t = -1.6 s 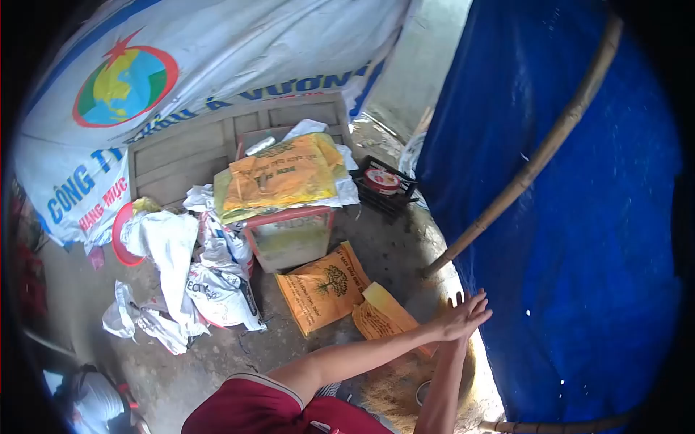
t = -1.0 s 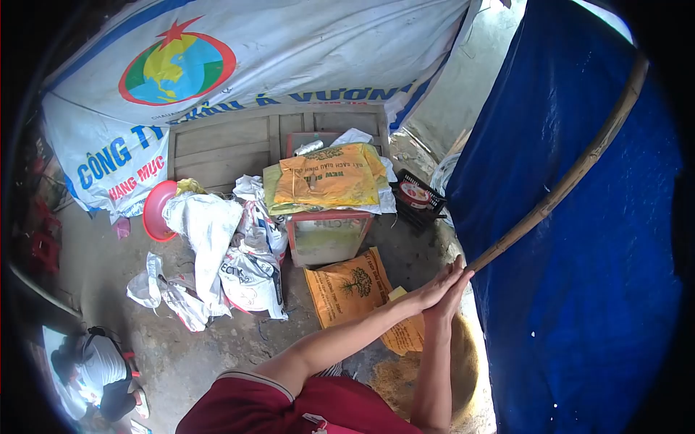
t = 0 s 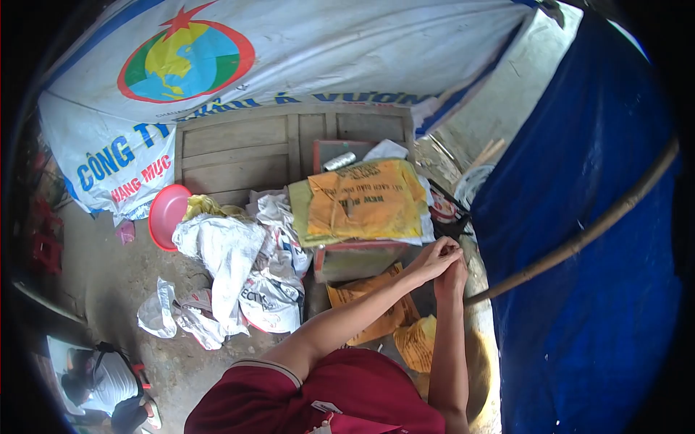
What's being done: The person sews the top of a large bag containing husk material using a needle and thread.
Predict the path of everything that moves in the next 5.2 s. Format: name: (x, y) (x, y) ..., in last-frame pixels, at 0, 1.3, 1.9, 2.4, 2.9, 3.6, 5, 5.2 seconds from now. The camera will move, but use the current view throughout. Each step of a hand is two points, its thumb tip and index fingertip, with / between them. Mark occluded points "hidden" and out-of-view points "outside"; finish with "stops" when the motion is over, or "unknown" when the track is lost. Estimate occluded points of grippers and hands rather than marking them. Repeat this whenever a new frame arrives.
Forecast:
spool of white thread: (339, 162) (339, 162) (339, 162) (339, 162) (339, 162) (339, 162) (344, 156) (358, 142)
small knife with wooden handle: (344, 200) (349, 207) (388, 210) (461, 265) (461, 282) (417, 224) (405, 189) (411, 196)
left hand: (460, 250)/(456, 250) (366, 219)/(354, 214) (393, 210)/(388, 206) (445, 266)/(449, 269) (440, 271)/(442, 270) (402, 164)/(405, 161) (342, 164)/(344, 162) (352, 149)/(354, 143)
right hand: (457, 248)/(447, 240) (414, 217)/(411, 215) (424, 222)/(421, 220) (454, 255)/(452, 255) (451, 275)/(452, 271) (410, 218)/(413, 212) (401, 169)/(401, 172) (403, 176)/(404, 178)

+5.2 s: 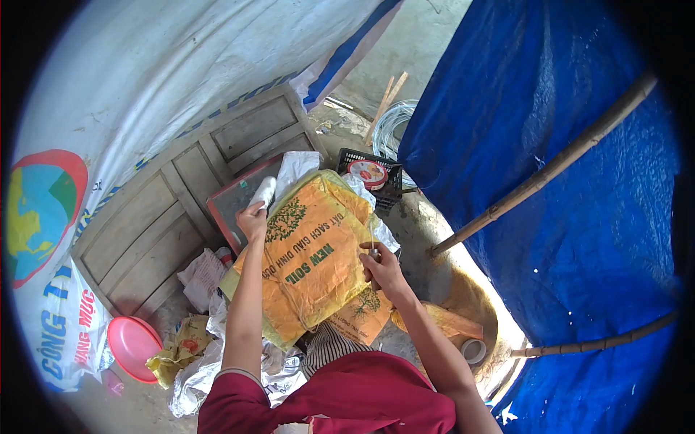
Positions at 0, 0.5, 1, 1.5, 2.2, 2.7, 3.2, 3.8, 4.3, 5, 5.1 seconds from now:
spool of white thread: (263, 195) (450, 274) (472, 331) (473, 336) (447, 327) (449, 323) (460, 318) (456, 316) (458, 316) stops
small knife with wooden handle: (374, 253) (454, 299) (506, 342) (501, 346) (526, 333) (537, 332) (476, 331) (481, 329) (478, 325) (502, 337) (506, 336)
left hand: (261, 210)/(260, 201) (436, 310)/(442, 300) (484, 346)/(478, 325) (484, 342)/(477, 338) (449, 322)/(456, 320) (455, 312)/(465, 306) (475, 317)/(471, 297) (471, 312)/(467, 297) (475, 314)/(468, 298) (479, 315)/(476, 299) (481, 323)/(478, 300)
right hand: (364, 253)/(362, 247) (458, 277)/(440, 272) (502, 340)/(492, 327) (491, 351)/(485, 350) (530, 319)/(526, 325) (549, 315)/(545, 317) (465, 337)/(464, 330) (473, 328)/(465, 328) (469, 322)/(463, 323) (512, 318)/(506, 319) (512, 322)/(504, 320)

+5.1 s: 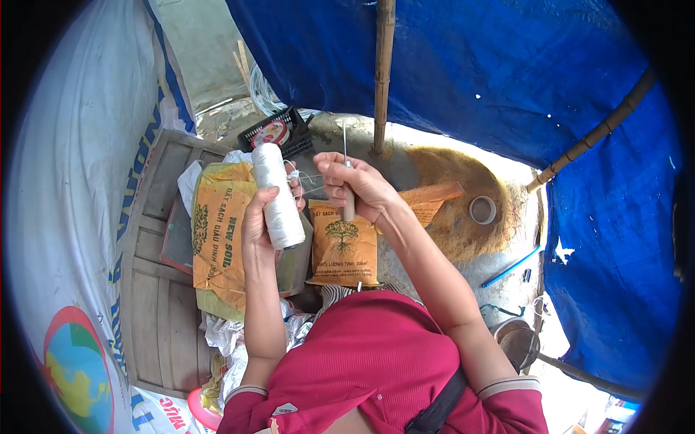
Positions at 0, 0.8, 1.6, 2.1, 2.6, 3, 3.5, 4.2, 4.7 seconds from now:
spool of white thread: (278, 196) (286, 205) (339, 223) (352, 203) (345, 216) (352, 211) (331, 236) (301, 195) (319, 197)
small knife with wooden handle: (347, 176) (400, 199) (422, 183) (369, 194) (356, 193) (362, 181) (337, 207) (353, 187) (360, 183)
left hand: (273, 188)/(292, 166) (261, 180)/(306, 172) (327, 207)/(334, 203) (338, 207)/(328, 190) (298, 202)/(285, 188) (286, 202)/(315, 200) (291, 195)/(294, 187) (303, 192)/(300, 180) (320, 189)/(321, 181)
right hand: (329, 157)/(325, 162) (384, 173)/(381, 182) (400, 170)/(397, 167) (351, 200)/(347, 200) (351, 190)/(341, 206) (362, 179)/(343, 198) (326, 224)/(321, 218) (324, 195)/(327, 169) (334, 193)/(340, 198)

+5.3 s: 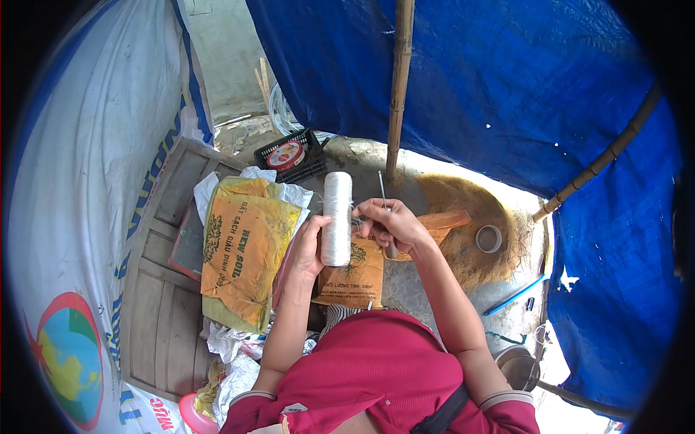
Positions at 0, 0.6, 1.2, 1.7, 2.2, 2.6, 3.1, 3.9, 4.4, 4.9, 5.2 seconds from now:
spool of white thread: (337, 218) (337, 224) (345, 220) (339, 221) (334, 231) (331, 234) (332, 233) (304, 224) (314, 215) (320, 224) (328, 241)
small knife with wooden handle: (387, 215) (362, 213) (382, 197) (382, 194) (388, 189) (392, 193) (398, 195) (457, 167) (438, 160) (378, 186) (386, 191)
left hand: (326, 217)/(340, 212) (341, 225)/(335, 209) (350, 222)/(341, 204) (351, 232)/(330, 198) (336, 246)/(326, 198) (329, 252)/(327, 198) (328, 251)/(332, 200) (284, 207)/(325, 206) (305, 190)/(334, 193) (309, 198)/(339, 202) (321, 216)/(349, 224)
right hand: (363, 207)/(362, 217) (352, 208)/(357, 205) (371, 195)/(373, 194) (367, 194)/(370, 192) (368, 193)/(372, 191) (368, 210)/(373, 203) (380, 210)/(381, 209) (449, 135)/(448, 141) (415, 156)/(417, 147) (361, 195)/(363, 196) (376, 189)/(382, 187)

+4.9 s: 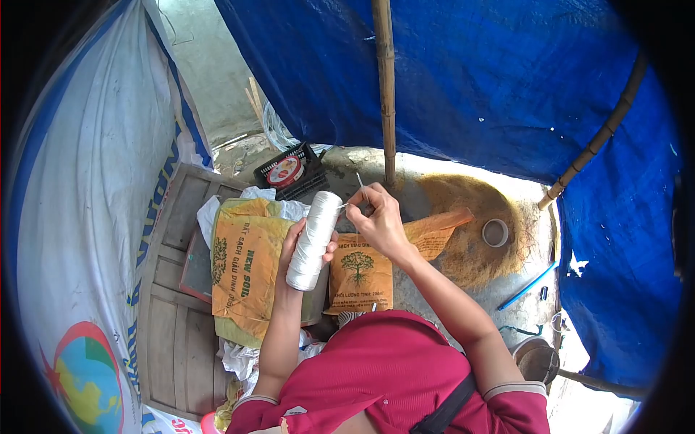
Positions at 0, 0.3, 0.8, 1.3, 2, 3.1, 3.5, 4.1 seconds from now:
spool of white thread: (314, 241) (323, 257) (322, 264) (310, 250) (311, 250) (313, 232) (317, 228) (361, 256)
small knife with wooden handle: (366, 199) (373, 203) (416, 185) (411, 215) (369, 240) (410, 228) (423, 216) (429, 179)
left hand: (301, 218)/(331, 218) (314, 234)/(342, 239) (316, 241)/(345, 242) (298, 233)/(326, 228) (303, 224)/(322, 203) (307, 202)/(349, 193) (308, 192)/(350, 181) (372, 242)/(389, 216)
right hand: (350, 209)/(352, 210) (363, 203)/(369, 199) (406, 167)/(405, 170) (406, 183)/(402, 182) (346, 240)/(336, 219) (388, 221)/(384, 227) (409, 225)/(408, 228) (420, 184)/(426, 182)

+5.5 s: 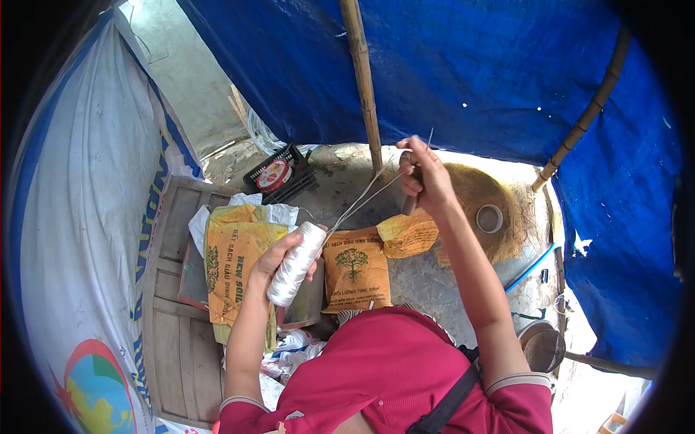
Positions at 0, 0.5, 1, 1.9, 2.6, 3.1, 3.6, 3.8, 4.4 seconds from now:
spool of white thread: (295, 264) (277, 240) (273, 231) (288, 228) (269, 227) (252, 228) (247, 227) (249, 224) (267, 229)
small knife with wooden handle: (417, 178) (442, 190) (398, 193) (359, 219) (401, 209) (424, 202) (418, 229) (407, 241) (355, 214)
left hand: (298, 229)/(323, 231) (263, 215)/(274, 209) (269, 203)/(276, 184) (291, 197)/(298, 191) (279, 198)/(281, 198) (253, 198)/(263, 198) (244, 196)/(263, 186) (243, 195)/(271, 174) (258, 209)/(297, 186)
right hand: (420, 137)/(403, 146) (423, 163)/(417, 170) (384, 191)/(384, 173) (330, 214)/(331, 221) (367, 183)/(362, 190) (396, 185)/(398, 195) (391, 237)/(391, 235) (385, 254)/(377, 241) (327, 207)/(319, 207)

